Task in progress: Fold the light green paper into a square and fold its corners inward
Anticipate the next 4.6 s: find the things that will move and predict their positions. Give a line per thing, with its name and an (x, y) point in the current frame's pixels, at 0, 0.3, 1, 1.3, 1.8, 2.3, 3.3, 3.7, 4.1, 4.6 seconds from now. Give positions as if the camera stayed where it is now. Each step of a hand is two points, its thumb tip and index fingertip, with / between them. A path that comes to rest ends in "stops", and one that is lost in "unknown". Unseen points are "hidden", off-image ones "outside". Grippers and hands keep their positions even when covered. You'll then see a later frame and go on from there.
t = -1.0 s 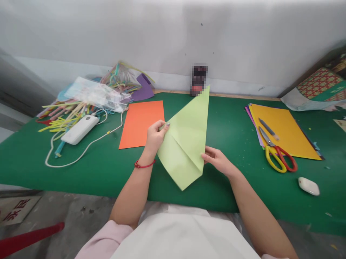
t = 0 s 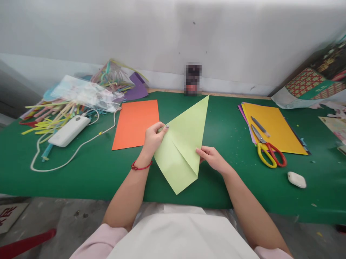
light green paper sheet: (182, 146) (181, 139) (176, 133) (177, 131) (187, 142) (187, 142) (188, 164) (190, 165) stops
left hand: (168, 126)/(165, 134) (163, 123)/(161, 131) (156, 120)/(155, 129) (157, 120)/(156, 129) (171, 129)/(168, 136) (174, 130)/(170, 136) (183, 142)/(173, 146) (184, 146)/(178, 150) stops
right hand: (195, 149)/(193, 156) (192, 155)/(188, 160) (192, 156)/(189, 159) (194, 152)/(188, 152) (195, 148)/(191, 150) (195, 148)/(192, 150) (220, 132)/(220, 147) (230, 130)/(222, 134) stops

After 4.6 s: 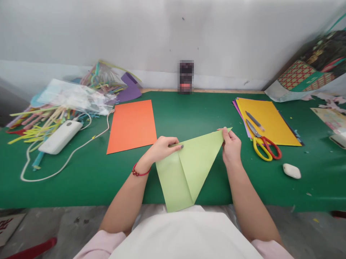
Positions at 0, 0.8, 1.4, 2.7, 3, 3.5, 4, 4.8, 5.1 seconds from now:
light green paper sheet: (187, 166) (187, 166) (187, 166) (187, 162) (187, 157) (186, 153) (187, 145) (177, 135) (179, 137)
left hand: (181, 146)/(175, 151) (181, 146)/(173, 151) (180, 146)/(174, 151) (178, 142)/(172, 148) (176, 138)/(169, 144) (176, 136)/(169, 143) (169, 129)/(164, 138) (157, 123)/(155, 134) (163, 127)/(162, 133)
right hand: (224, 126)/(217, 131) (224, 127)/(217, 131) (223, 127)/(217, 131) (221, 127)/(213, 130) (211, 132)/(206, 139) (206, 134)/(201, 140) (200, 139)/(199, 146) (197, 143)/(194, 149) (199, 142)/(197, 145)

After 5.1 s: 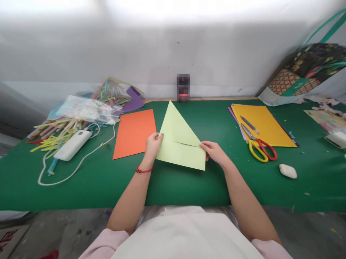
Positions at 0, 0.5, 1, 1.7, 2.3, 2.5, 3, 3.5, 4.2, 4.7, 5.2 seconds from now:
light green paper sheet: (179, 142) (191, 151) (189, 152) (185, 148) stops
left hand: (164, 133)/(163, 139) (170, 158)/(175, 144) (166, 160)/(180, 156) (168, 159)/(178, 158) (173, 150)/(172, 152) (172, 150)/(173, 140) unknown
right hand: (197, 145)/(196, 148) (210, 149)/(208, 152) (217, 154)/(205, 155) (213, 160)/(208, 158) (209, 146)/(213, 150) (209, 147)/(212, 151) (210, 146)/(212, 151) (209, 143)/(212, 150) (207, 144)/(212, 151) (208, 146)/(210, 150) (209, 146)/(210, 149)

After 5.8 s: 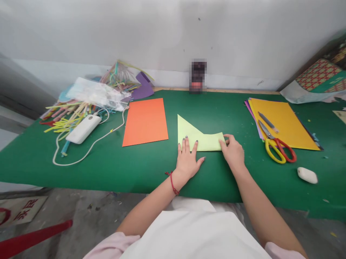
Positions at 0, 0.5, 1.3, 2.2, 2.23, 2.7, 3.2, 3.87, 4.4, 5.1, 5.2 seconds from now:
left hand: (204, 157)/(196, 141) (202, 156)/(196, 141) (190, 149)/(189, 138) (199, 153)/(194, 140) (198, 152)/(194, 140) (188, 147)/(185, 135) (175, 145)/(175, 135) (205, 138)/(203, 130) (199, 137)/(197, 129) stops
right hand: (221, 139)/(222, 136) (199, 147)/(199, 136) unknown

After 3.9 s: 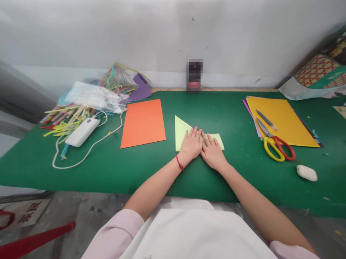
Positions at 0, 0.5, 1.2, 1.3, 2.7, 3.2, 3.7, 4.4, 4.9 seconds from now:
light green paper sheet: (194, 139) (194, 138) (194, 138) (193, 138) (194, 138) (194, 138) (194, 137) (204, 128) (200, 129)
left hand: (203, 138)/(201, 130) (197, 138)/(195, 129) (198, 139)/(194, 129) (197, 139)/(194, 130) (195, 136)/(188, 126) (194, 137)/(188, 127) (187, 133)/(187, 131) (186, 127)/(187, 134) (187, 127)/(180, 121)
right hand: (198, 147)/(196, 139) (198, 146)/(197, 137) (200, 143)/(196, 136) (199, 141)/(196, 135) (225, 119)/(220, 120) (221, 119)/(219, 121) (220, 126)/(221, 125) (210, 139)/(207, 135) (212, 128)/(208, 129)

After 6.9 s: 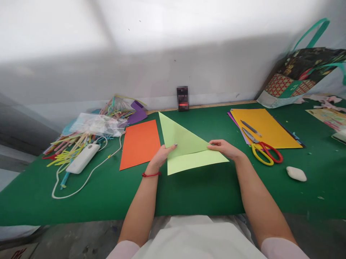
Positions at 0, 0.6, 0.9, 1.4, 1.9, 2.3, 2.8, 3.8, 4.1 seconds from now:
light green paper sheet: (187, 148) (186, 144) (185, 141) (186, 144) (183, 136) (187, 131) (187, 131) (192, 132) (192, 131)
left hand: (178, 144)/(180, 143) (177, 144)/(178, 138) (176, 142)/(176, 136) (179, 145)/(179, 138) (180, 142)/(185, 141) (186, 148)/(186, 139) (187, 144)/(189, 143) (188, 144)/(197, 151) (193, 148)/(196, 150)
right hand: (206, 148)/(206, 149) (214, 135)/(208, 138) (212, 145)/(205, 133) (214, 144)/(210, 135) (214, 135)/(216, 137) (213, 132)/(216, 134) (204, 136)/(201, 140) (200, 140)/(203, 145) (200, 139)/(203, 145)

